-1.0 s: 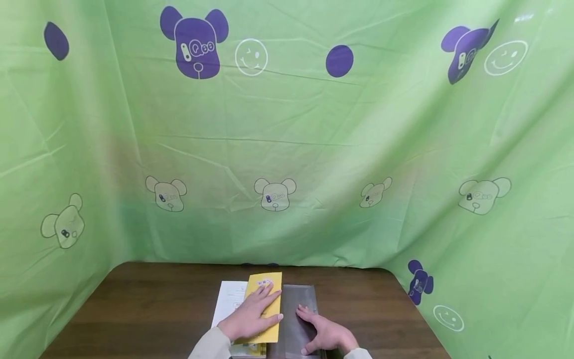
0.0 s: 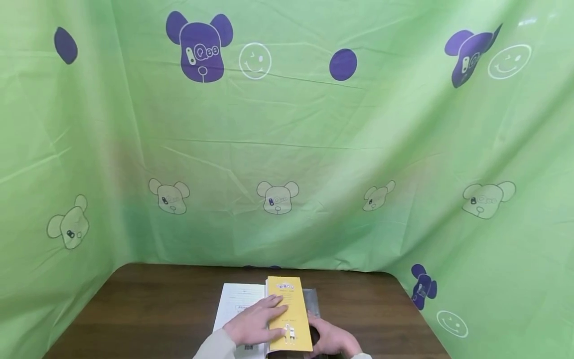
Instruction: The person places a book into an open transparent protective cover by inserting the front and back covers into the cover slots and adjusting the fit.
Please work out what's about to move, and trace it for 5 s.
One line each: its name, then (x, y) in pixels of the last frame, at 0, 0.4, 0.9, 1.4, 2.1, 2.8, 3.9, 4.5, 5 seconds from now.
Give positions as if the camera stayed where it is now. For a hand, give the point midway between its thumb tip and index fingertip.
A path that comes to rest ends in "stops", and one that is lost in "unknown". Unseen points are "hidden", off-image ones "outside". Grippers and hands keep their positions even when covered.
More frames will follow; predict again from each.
left hand: (293, 321) (313, 319) (301, 328) (293, 326) (285, 325) (283, 326) (290, 324) stops

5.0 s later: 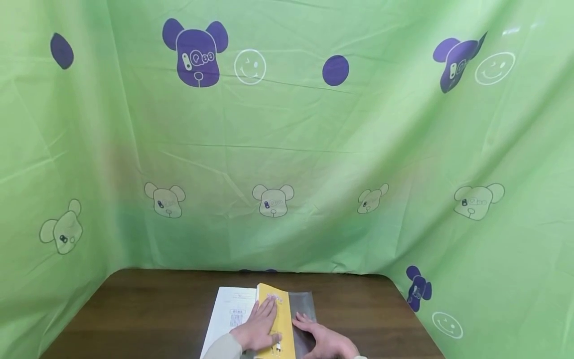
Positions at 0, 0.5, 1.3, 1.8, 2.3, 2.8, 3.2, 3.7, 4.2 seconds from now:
yellow paperback book: (250, 323) (253, 324) (256, 324) (258, 324) (260, 325) (266, 326) (269, 326) (274, 326) (275, 325)
left hand: (285, 324) (291, 325) (285, 322) (273, 331) (275, 334) (282, 337) (285, 337) (288, 337) unknown
right hand: (301, 344) (300, 344) (300, 344) (300, 344) (301, 344) (298, 346) (302, 338) (320, 329) (323, 329)

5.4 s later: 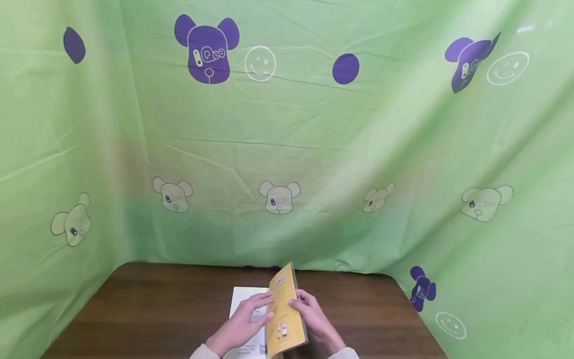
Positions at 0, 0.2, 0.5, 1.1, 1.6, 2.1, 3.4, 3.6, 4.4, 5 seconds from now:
yellow paperback book: (267, 319) (265, 319) (259, 321) (257, 321) (254, 322) (253, 322) (261, 324) (261, 325) (264, 322) (270, 313)
transparent plastic book cover: (288, 313) (285, 313) (276, 315) (259, 319) (254, 321) (253, 322) (261, 324) (261, 325) (264, 322) (270, 313)
left hand: (277, 308) (276, 300) (259, 287) (250, 299) (240, 308) (239, 316) (247, 320) (248, 320) (258, 310) (276, 300)
right hand: (293, 301) (287, 298) (279, 297) (272, 310) (275, 311) (282, 305) (288, 309) (288, 310) (291, 300) (295, 289)

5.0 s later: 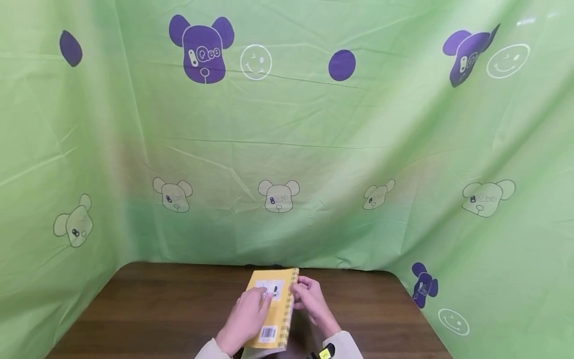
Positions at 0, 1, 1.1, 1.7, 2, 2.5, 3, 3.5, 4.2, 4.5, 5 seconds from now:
left hand: (276, 298) (276, 308) (274, 306) (272, 296) (266, 296) (256, 299) (256, 311) (255, 310) (255, 318) stops
right hand: (294, 287) (286, 275) (288, 279) (285, 298) (291, 298) (301, 292) (304, 287) (304, 292) (302, 302) (300, 304) (301, 310)

